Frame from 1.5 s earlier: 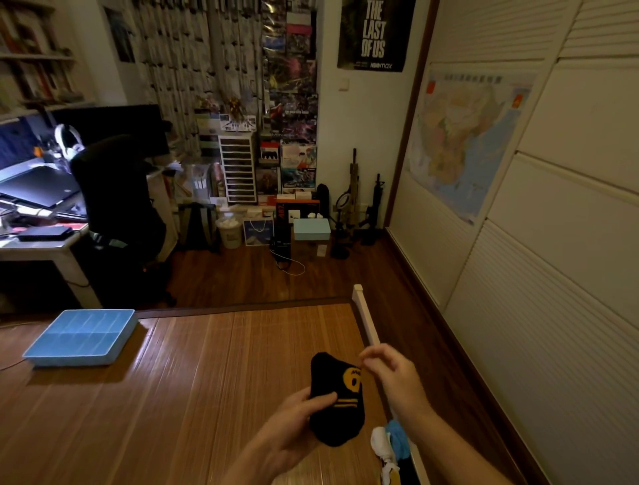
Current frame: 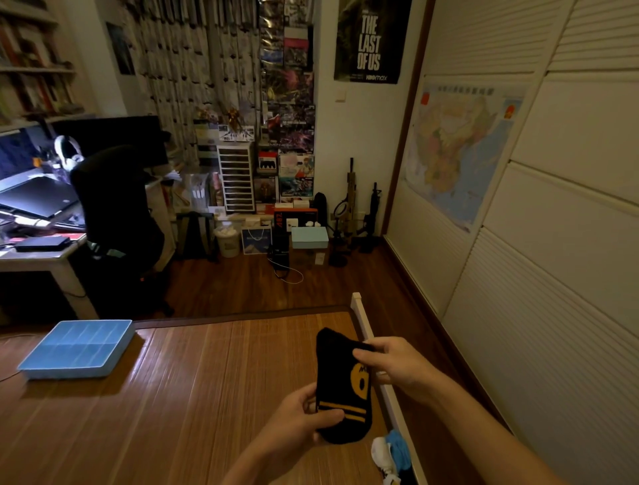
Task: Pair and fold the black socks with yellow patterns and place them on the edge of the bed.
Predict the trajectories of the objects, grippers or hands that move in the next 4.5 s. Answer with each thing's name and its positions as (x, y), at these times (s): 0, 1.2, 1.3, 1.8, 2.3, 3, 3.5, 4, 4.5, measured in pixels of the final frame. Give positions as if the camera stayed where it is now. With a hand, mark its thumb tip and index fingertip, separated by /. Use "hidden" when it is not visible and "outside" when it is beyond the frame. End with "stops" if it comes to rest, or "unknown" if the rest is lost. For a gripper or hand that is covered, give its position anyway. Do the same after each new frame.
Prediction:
black socks with yellow pattern: (343, 386) (335, 380) (334, 374) (344, 367) (341, 366) (341, 354) (343, 359) (344, 364) (347, 354)
left hand: (344, 416)/(344, 384) (330, 345)/(336, 333) (328, 346)/(336, 332) (326, 336)/(340, 326) (335, 346)/(341, 319) (346, 350)/(350, 336) (343, 352)/(352, 335) (338, 366)/(344, 348) (348, 368)/(353, 339)
right hand: (354, 350)/(348, 352) (350, 345)/(342, 333) (351, 338)/(345, 324) (352, 337)/(348, 324) (356, 342)/(343, 325) (351, 351)/(344, 336) (349, 357)/(338, 338) (346, 365)/(339, 343) (353, 369)/(350, 346)

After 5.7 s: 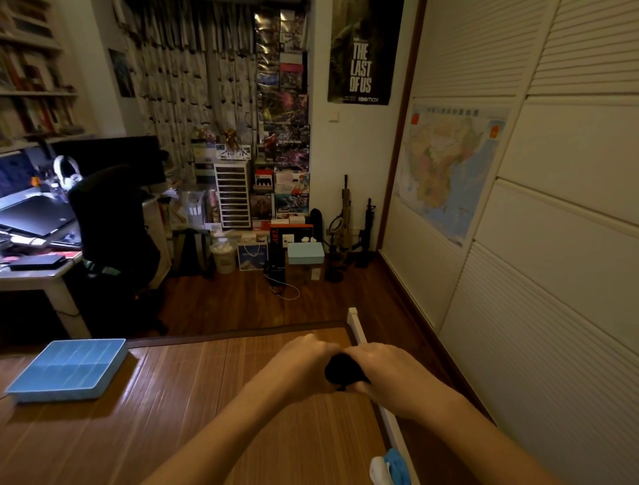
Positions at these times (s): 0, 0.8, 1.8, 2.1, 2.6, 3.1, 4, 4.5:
black socks with yellow pattern: (343, 370) (342, 370) (347, 376) (344, 372) (344, 377) (347, 391) (390, 465) outside
left hand: (345, 376)/(348, 352) (347, 386)/(350, 355) (345, 368)/(346, 347) (345, 379)/(347, 349) (347, 386)/(348, 354) (353, 398)/(351, 362) (412, 483)/(408, 477) outside
right hand: (340, 378)/(334, 350) (345, 379)/(340, 356) (337, 386)/(332, 353) (349, 382)/(343, 361) (348, 386)/(343, 369) (354, 409)/(354, 392) (397, 446)/(390, 444) outside

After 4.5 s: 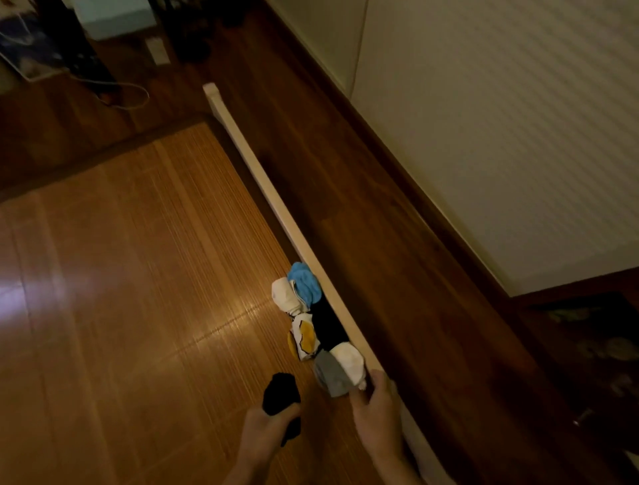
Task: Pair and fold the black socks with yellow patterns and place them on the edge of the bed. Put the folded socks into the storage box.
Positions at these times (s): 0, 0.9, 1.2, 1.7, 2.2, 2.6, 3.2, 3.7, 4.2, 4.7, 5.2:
black socks with yellow pattern: (283, 403) (297, 379) (295, 384) (299, 387) (278, 394) (276, 393) (269, 398) (246, 367) (257, 349) (250, 360) (212, 421)
rolled gray socks: (332, 374) (319, 364) (326, 378) (324, 379) (304, 402) (301, 402) (293, 407) (270, 372) (277, 355) (274, 367) (259, 468)
rolled plain white socks: (349, 363) (349, 363) (349, 363) (349, 363) (339, 368) (336, 364) (333, 381) (320, 331) (298, 340) (300, 352) (332, 387)
white and yellow patterned socks: (304, 336) (304, 336) (304, 336) (304, 336) (304, 336) (304, 336) (304, 336) (304, 336) (299, 333) (293, 330) (307, 381)
left hand: (302, 416)/(290, 421) (321, 383)/(318, 381) (318, 386)/(315, 387) (325, 391)/(320, 383) (311, 397)/(302, 387) (309, 396)/(295, 386) (301, 402)/(287, 395) (275, 365)/(267, 361) (282, 350)/(281, 343) (281, 366)/(280, 353) (275, 473)/(272, 394)
right hand: (351, 383)/(366, 371) (328, 389)/(329, 377) (314, 391)/(328, 365) (317, 381)/(328, 361) (331, 380)/(346, 360) (324, 372)/(351, 352) (317, 393)/(331, 376) (298, 333)/(315, 325) (288, 345)/(303, 328) (278, 365)/(289, 333) (300, 425)/(309, 354)

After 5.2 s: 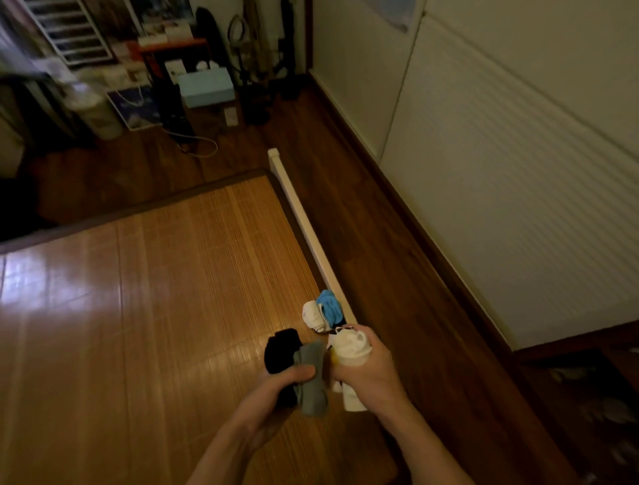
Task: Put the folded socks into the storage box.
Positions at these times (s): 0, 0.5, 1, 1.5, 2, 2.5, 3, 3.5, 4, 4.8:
black socks with yellow pattern: (283, 358) (359, 399) (599, 339) (546, 203) (373, 70) outside outside (7, 14) outside outside
rolled gray socks: (310, 380) (397, 431) (633, 362) (570, 206) (394, 74) outside outside (21, 11) outside outside
rolled plain white socks: (351, 355) (617, 464) outside outside (471, 58) outside outside outside outside outside
white and yellow patterned socks: (335, 352) (551, 440) outside outside (452, 75) outside outside outside outside outside
left hand: (320, 381)/(313, 356) (405, 442)/(380, 389) outside/(604, 331) (591, 218)/(545, 196) (401, 77)/(379, 68) outside outside (24, 7)/(10, 15) outside outside
right hand: (330, 373)/(339, 333) (542, 462)/(619, 415) outside outside (454, 72)/(461, 42) outside outside outside outside outside

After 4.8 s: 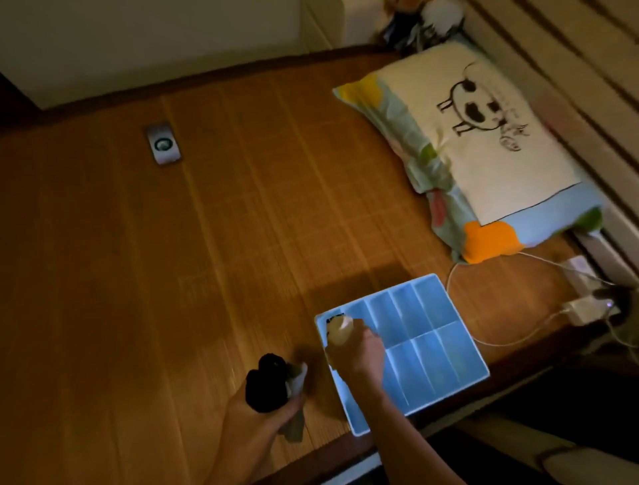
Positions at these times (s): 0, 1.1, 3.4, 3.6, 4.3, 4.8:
black socks with yellow pattern: (268, 384) (282, 385) (314, 329) (313, 328) (393, 373) (371, 368)
rolled gray socks: (295, 398) (307, 402) (355, 317) (355, 313) (360, 326) (360, 326)
rolled plain white socks: (341, 328) (359, 378) (351, 387) stops
left hand: (301, 403)/(285, 394) (315, 399)/(298, 379) (338, 316)/(324, 319) (336, 322)/(328, 325) (376, 399)/(374, 341) (348, 366)/(352, 348)
right hand: (330, 343)/(345, 332) (347, 381)/(355, 375) (357, 331)/(357, 320) (354, 311)/(357, 302) (384, 374)/(390, 353) (375, 404)/(381, 371)

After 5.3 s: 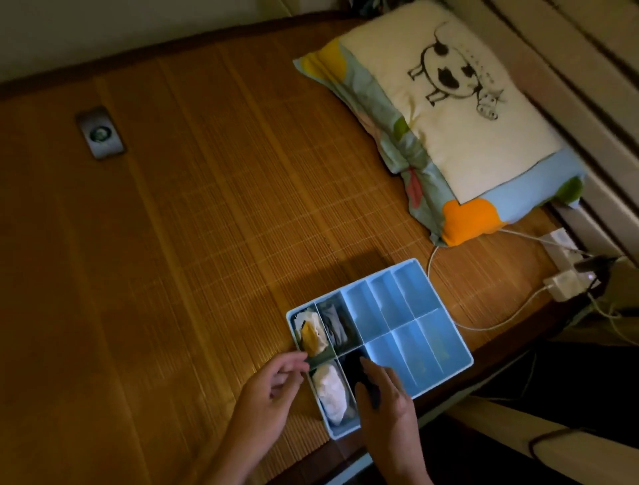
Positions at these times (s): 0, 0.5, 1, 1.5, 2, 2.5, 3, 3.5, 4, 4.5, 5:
right hand: (359, 388)/(358, 361) (373, 405)/(281, 335) unknown

